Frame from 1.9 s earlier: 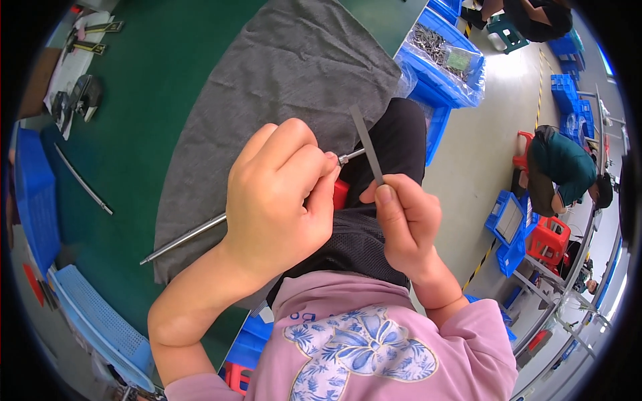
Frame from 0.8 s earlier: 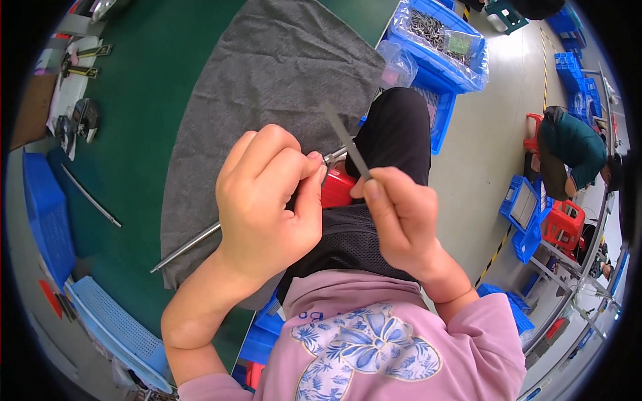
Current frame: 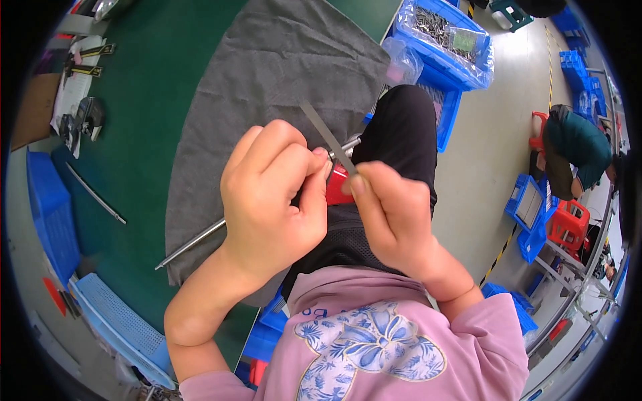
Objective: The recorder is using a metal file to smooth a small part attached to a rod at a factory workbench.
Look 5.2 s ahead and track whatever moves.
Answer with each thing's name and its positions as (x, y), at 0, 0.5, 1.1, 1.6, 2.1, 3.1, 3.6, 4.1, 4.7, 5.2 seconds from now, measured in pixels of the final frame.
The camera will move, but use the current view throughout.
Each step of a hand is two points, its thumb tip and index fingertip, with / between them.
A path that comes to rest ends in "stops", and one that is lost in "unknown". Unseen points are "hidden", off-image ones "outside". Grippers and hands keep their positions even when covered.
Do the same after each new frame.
flat metal file: (332, 142) (333, 147) (375, 101) (360, 144) (335, 148) (329, 135) (330, 138) (328, 136) (350, 118) (330, 134)
right hand: (352, 184)/(353, 187) (350, 188)/(348, 189) (335, 137)/(368, 137) (366, 187)/(361, 189) (350, 190)/(344, 193) (343, 175)/(343, 175) (343, 180)/(342, 182) (340, 176)/(343, 178) (351, 164)/(351, 164) (343, 175)/(343, 178)

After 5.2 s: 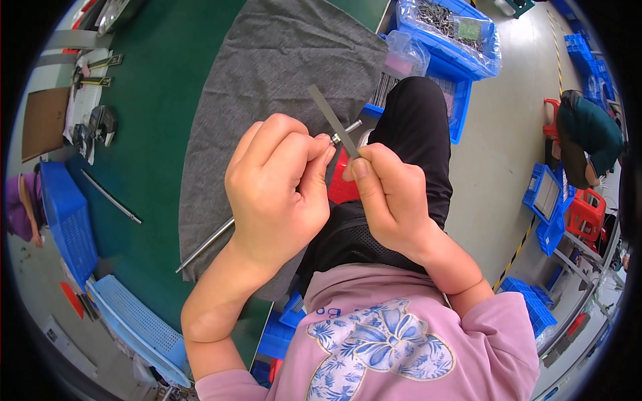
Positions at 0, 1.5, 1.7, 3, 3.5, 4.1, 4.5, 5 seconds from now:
flat metal file: (337, 125) (331, 119) (337, 129) (408, 54) (383, 63) (367, 69) (425, 47) (375, 79)
gray cloth: (276, 104) (276, 104) (276, 104) (276, 104) (263, 103) (258, 103) (271, 104) (271, 104)
right hand: (352, 166)/(353, 168) (348, 165)/(353, 165) (350, 171)/(356, 171) (398, 101)/(396, 104) (359, 99)/(369, 90) (340, 113)/(356, 115) (375, 50)/(407, 48) (352, 113)/(365, 135)

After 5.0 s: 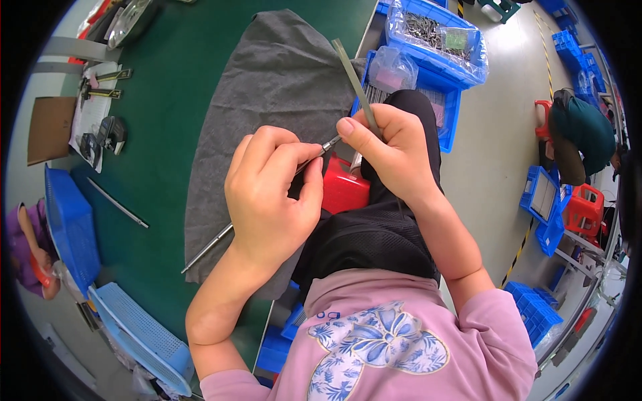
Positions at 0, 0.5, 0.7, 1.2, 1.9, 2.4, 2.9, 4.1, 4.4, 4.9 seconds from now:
flat metal file: (360, 92) (373, 102) (347, 148) (337, 151) (339, 155) (338, 151) (333, 147) (337, 147) (340, 150) (333, 155)
right hand: (340, 124)/(354, 144) (377, 140)/(363, 140) (362, 181)/(354, 181) (355, 181)/(353, 188) (357, 182)/(357, 189) (360, 181)/(359, 192) (363, 175)/(362, 188) (359, 178)/(359, 191) (361, 180)/(360, 193) (353, 186)/(357, 198)

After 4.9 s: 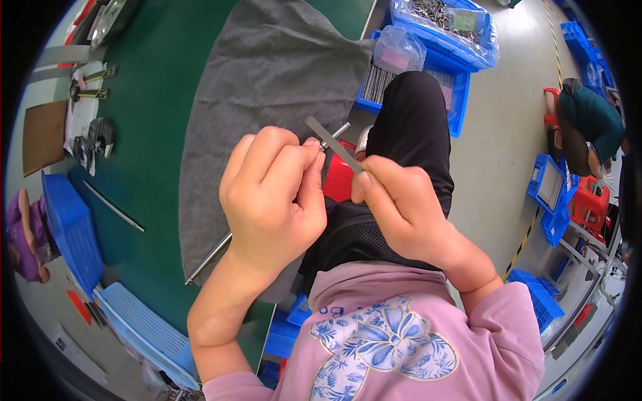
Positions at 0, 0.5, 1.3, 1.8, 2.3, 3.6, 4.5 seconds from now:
flat metal file: (337, 147) (333, 150) (343, 144) (330, 138) (325, 133) (334, 139) (324, 121)
right hand: (360, 182)/(364, 194) (358, 182)/(362, 189) (380, 199)/(348, 154) (372, 199)/(338, 149) (367, 194)/(334, 142) (352, 173)/(329, 140) (360, 176)/(329, 133)

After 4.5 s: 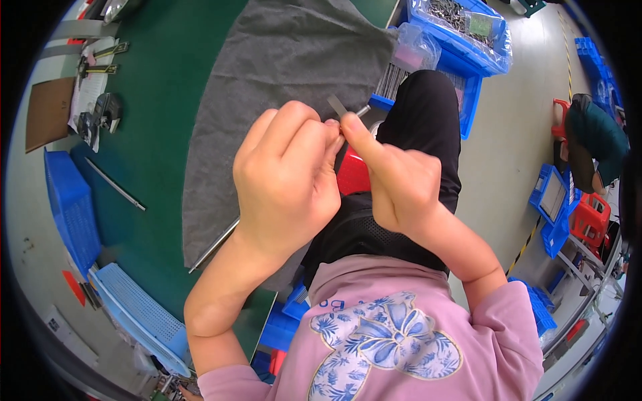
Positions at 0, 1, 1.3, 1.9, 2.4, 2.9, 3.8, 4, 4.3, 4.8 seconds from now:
long steel rod with end fitting: (236, 224) (235, 226) (232, 228) (238, 218) (239, 217) (239, 216) (234, 209) (232, 196) (258, 189) (249, 201)
flat metal file: (340, 109) (402, 148) (436, 66) (347, 71) (370, 61) (446, 51) (403, 90) (407, 75) (404, 103) (408, 92)
gray cloth: (279, 95) (279, 95) (279, 95) (270, 91) (268, 86) (273, 103) stops
left hand: (331, 139)/(328, 139) (329, 137)/(322, 144) (329, 139)/(320, 143) (327, 126)/(324, 123) (328, 122)/(325, 117) (328, 124)/(324, 121) (332, 138)/(330, 130) (336, 126)/(334, 117) (346, 139)/(342, 136) (334, 185)/(329, 166)
right hand: (372, 167)/(346, 121) (413, 196)/(401, 154) (403, 91)/(415, 55) (350, 103)/(360, 96) (340, 86)/(348, 83) (399, 56)/(405, 56) (365, 114)/(367, 114) (368, 99)/(373, 105) (370, 109)/(373, 113) (367, 109)/(372, 111)

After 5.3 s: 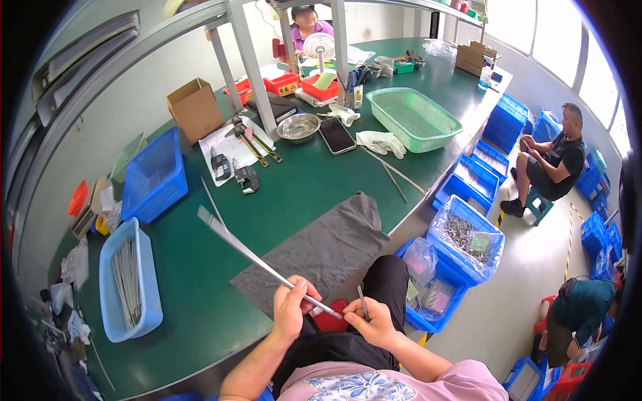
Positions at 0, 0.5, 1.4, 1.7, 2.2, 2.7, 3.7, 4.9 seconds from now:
long steel rod with end fitting: (271, 271) (330, 295) (274, 269) (294, 279) (298, 280) (288, 273) stops
flat metal file: (363, 303) (420, 240) (384, 260) (389, 266) (396, 281) (370, 281) (368, 277) (390, 276)
left hand: (300, 279)/(311, 293) (312, 312)/(299, 312) (340, 274)/(341, 264) (355, 277)/(352, 273) (359, 279)/(355, 276) (352, 269)/(350, 266) (348, 273)/(349, 269) (348, 274)/(349, 270)
right hand: (347, 312)/(348, 308) (406, 235)/(400, 239) (361, 255)/(362, 270) (370, 264)/(371, 276) (398, 283)/(382, 294) (368, 295)/(357, 304) (365, 287)/(356, 299) (362, 280)/(371, 269)

